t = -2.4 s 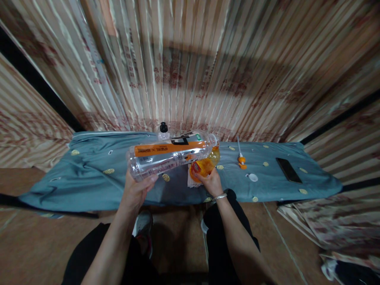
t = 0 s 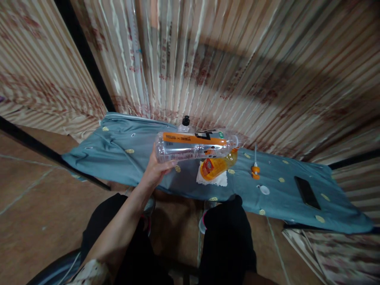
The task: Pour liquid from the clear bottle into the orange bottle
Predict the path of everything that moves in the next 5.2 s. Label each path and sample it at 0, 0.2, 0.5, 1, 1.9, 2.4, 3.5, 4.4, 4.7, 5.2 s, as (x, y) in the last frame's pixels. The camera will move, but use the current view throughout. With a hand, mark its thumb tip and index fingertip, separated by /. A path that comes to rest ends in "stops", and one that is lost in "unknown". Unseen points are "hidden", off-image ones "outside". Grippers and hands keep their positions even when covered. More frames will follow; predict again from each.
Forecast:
left hand: (180, 163)/(170, 138) (179, 162)/(169, 135) (179, 161)/(172, 138) (179, 161)/(171, 135) (177, 160)/(171, 142) (178, 159)/(172, 144) (176, 157)/(172, 148) (179, 157)/(173, 143) (178, 156)/(172, 143) (176, 156)/(170, 141)

